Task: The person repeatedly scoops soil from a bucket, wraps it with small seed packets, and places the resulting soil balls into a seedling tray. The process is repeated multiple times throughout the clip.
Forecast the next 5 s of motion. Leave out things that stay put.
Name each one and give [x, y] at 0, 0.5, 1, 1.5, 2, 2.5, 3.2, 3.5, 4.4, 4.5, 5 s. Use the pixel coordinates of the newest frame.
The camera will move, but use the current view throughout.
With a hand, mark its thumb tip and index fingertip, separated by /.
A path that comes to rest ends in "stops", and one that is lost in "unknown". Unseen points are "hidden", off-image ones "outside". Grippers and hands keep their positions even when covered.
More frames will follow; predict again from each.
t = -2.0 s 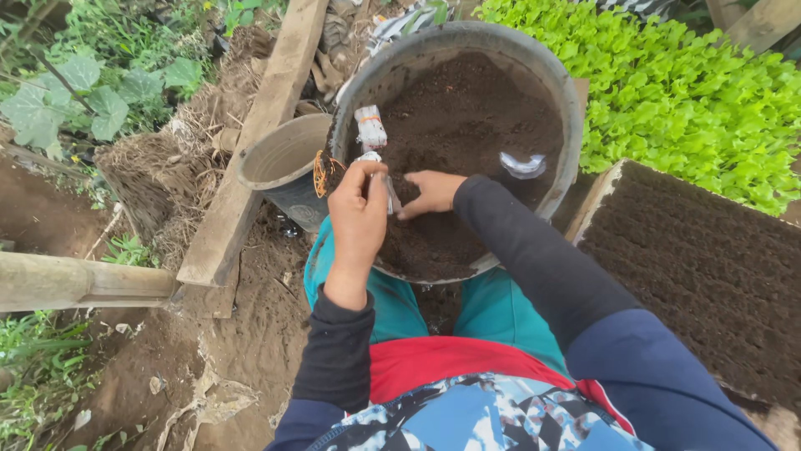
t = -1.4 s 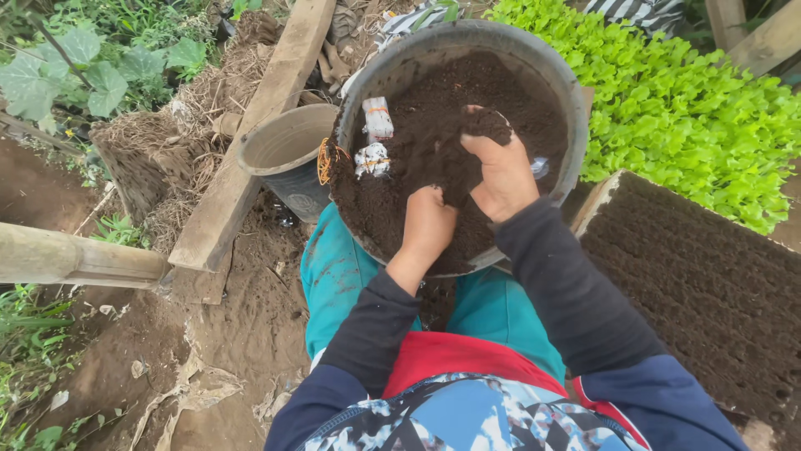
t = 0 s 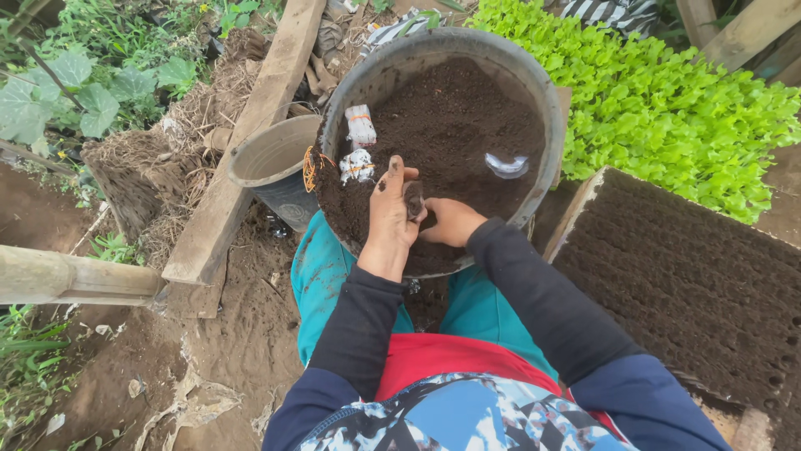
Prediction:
small clear plastic seedling bag: [413, 199] [418, 204] [431, 208] [413, 203] [424, 202] [586, 220] [689, 396] [659, 389] hidden hidden hidden
left hand: [396, 157]/[414, 177] [377, 183]/[412, 190] [401, 165]/[422, 180] [391, 163]/[413, 186] [380, 167]/[416, 174] [457, 185]/[462, 197] [472, 217]/[457, 224] [459, 218]/[452, 222] [448, 206]/[450, 211] [445, 204]/[445, 210] [457, 197]/[458, 185]
right hand: [416, 235]/[420, 209] [424, 148]/[437, 133] [448, 211]/[427, 187] [428, 212]/[416, 198] [434, 171]/[444, 155] [587, 236]/[605, 217] [685, 397]/[695, 400] [656, 396]/[653, 391] [561, 197]/[565, 195] [518, 184]/[529, 181] [516, 175]/[517, 172]

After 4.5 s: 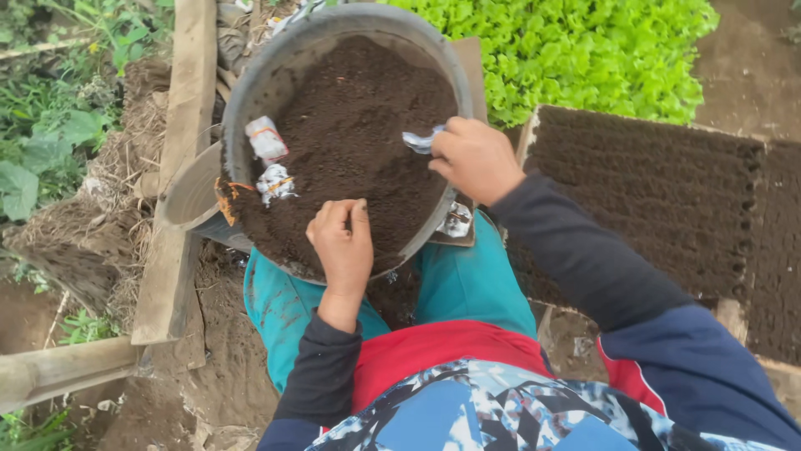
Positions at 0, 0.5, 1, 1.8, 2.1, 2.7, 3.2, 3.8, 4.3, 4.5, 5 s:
small clear plastic seedling bag: hidden [408, 162] [374, 201] [267, 209] [302, 215] [350, 201] [354, 207] [327, 215] [342, 209] [342, 206] [512, 175]
left hand: [360, 204]/[361, 210] [368, 194]/[369, 180] [378, 195]/[382, 205] [240, 206]/[235, 189] [290, 200]/[292, 182] [355, 204]/[367, 205] [340, 198]/[355, 187] [298, 183]/[316, 199] [290, 198]/[327, 192] [283, 190]/[324, 187] [369, 181]/[383, 197]
right hand: [432, 161]/[441, 155] [421, 155]/[422, 151] [378, 217]/[375, 207] [335, 222]/[327, 210] [339, 167]/[332, 153] [350, 165]/[341, 143] [377, 220]/[369, 214] [356, 234]/[351, 209] [315, 163]/[317, 146] [326, 182]/[332, 165] [518, 185]/[526, 160]

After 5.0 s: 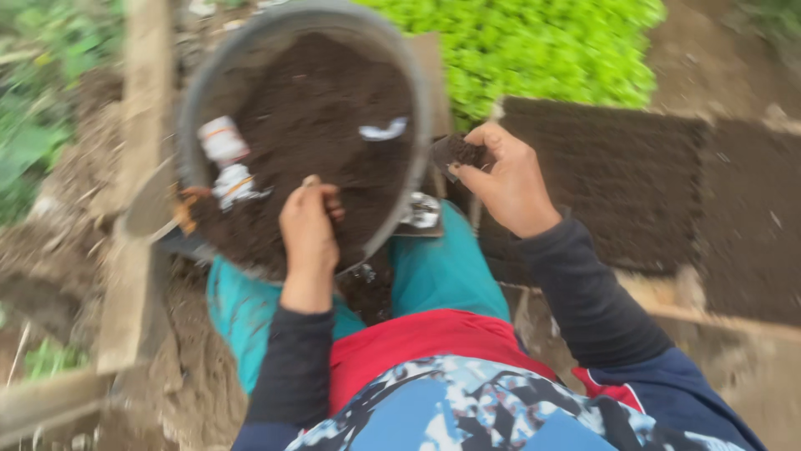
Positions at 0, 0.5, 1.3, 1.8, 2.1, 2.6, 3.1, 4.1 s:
small clear plastic seedling bag: [453, 154] [661, 245] [599, 271] hidden hidden hidden hidden hidden
small clear plastic seedling bag: hidden hidden hidden hidden hidden [354, 160] [339, 190] [254, 213]
left hand: [316, 178]/[333, 192] [330, 205]/[331, 216] [327, 206]/[332, 216] [311, 209]/[318, 217] [295, 211]/[304, 222] [326, 184]/[333, 173] [327, 180]/[348, 189] [237, 195]/[239, 178]
right hand: [460, 164]/[465, 138] [656, 247]/[665, 246] [604, 285]/[602, 279] [477, 150]/[469, 143] [366, 133]/[367, 135] [364, 144]/[367, 147] [351, 188]/[344, 187] [277, 153]/[278, 150]

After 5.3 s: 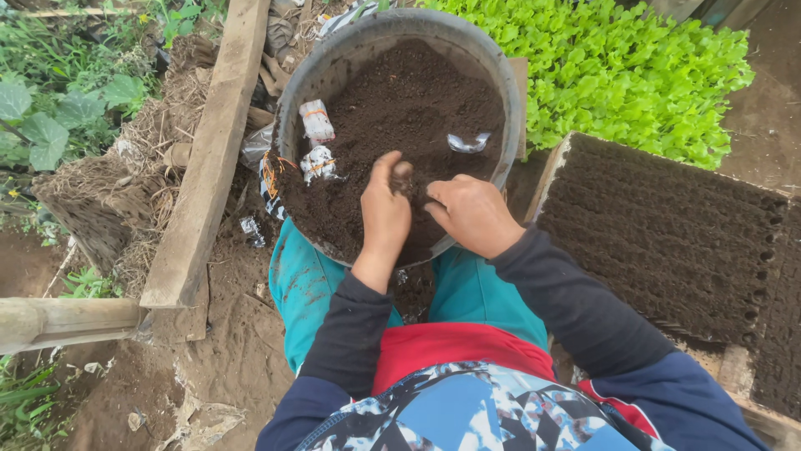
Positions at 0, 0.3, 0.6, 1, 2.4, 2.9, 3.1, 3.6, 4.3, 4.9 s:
small clear plastic seedling bag: [407, 187] [389, 194] [380, 198] [388, 198] [710, 335] [656, 330] [661, 329] hidden hidden hidden
left hand: [397, 171]/[398, 154] [364, 159]/[385, 181] [340, 163]/[379, 183] [339, 178]/[378, 184] [428, 198]/[424, 206] [429, 200]/[426, 208] [425, 199]/[422, 209] [423, 197]/[427, 206] [389, 192]/[396, 198] [427, 186]/[429, 187]
right hand: [433, 205]/[428, 194] [428, 187]/[430, 161] [398, 209]/[391, 194] [377, 137]/[385, 119] [702, 341]/[708, 340] [653, 333]/[652, 330] [661, 338]/[663, 327] [661, 309]/[662, 300] [475, 142]/[476, 145] [450, 172]/[450, 168]

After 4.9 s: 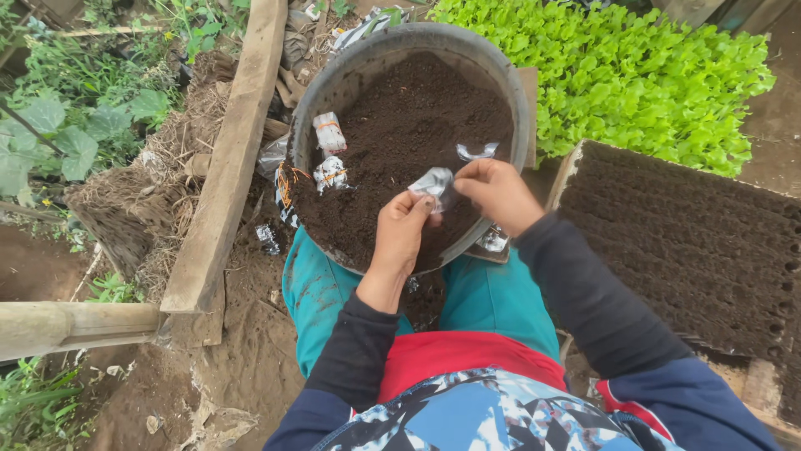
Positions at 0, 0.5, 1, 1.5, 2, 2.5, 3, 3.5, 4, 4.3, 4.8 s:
small clear plastic seedling bag: [434, 188] [419, 207] [352, 191] [367, 206] [411, 202] [414, 200] [398, 208] [384, 208] [393, 207] [405, 197] [708, 263]
left hand: [434, 198]/[435, 199] [420, 209]/[422, 202] [339, 184]/[330, 179] [355, 194]/[357, 173] [416, 208]/[422, 213] [412, 194]/[429, 193] [378, 175]/[396, 192] [341, 184]/[378, 194] [344, 181]/[388, 185] [359, 181]/[392, 181] [421, 194]/[425, 198]
right hand: [456, 184]/[456, 181] [436, 204]/[430, 196] [393, 218]/[392, 214] [392, 176]/[388, 159] [419, 160]/[418, 137] [439, 225]/[435, 213] [411, 224]/[407, 188] [398, 204]/[396, 189] [382, 168]/[385, 146] [406, 208]/[414, 187] [705, 270]/[724, 266]

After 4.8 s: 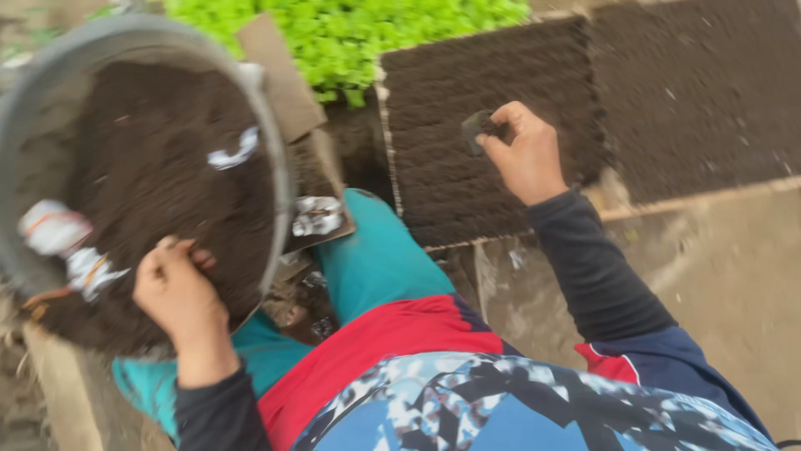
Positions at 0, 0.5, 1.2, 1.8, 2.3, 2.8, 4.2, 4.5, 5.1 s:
small clear plastic seedling bag: [482, 130] [545, 186] hidden hidden hidden hidden hidden hidden hidden
small clear plastic seedling bag: hidden hidden hidden hidden [167, 227] [165, 256] [149, 263] [155, 255] [146, 279]
left hand: [176, 242]/[183, 245] [187, 249]/[198, 261] [157, 252]/[171, 258] [110, 285]/[128, 282] [181, 244]/[184, 241] [162, 252]/[167, 247] [162, 263]/[172, 253] [176, 259]/[179, 246] [85, 260]/[125, 275]
right hand: [483, 138]/[493, 125] [543, 189]/[550, 186] [468, 133]/[466, 128] [217, 148]/[220, 150] [196, 213]/[198, 208] [180, 270]/[153, 246] [106, 229]/[80, 204] [166, 252]/[134, 265] [163, 265]/[135, 239]

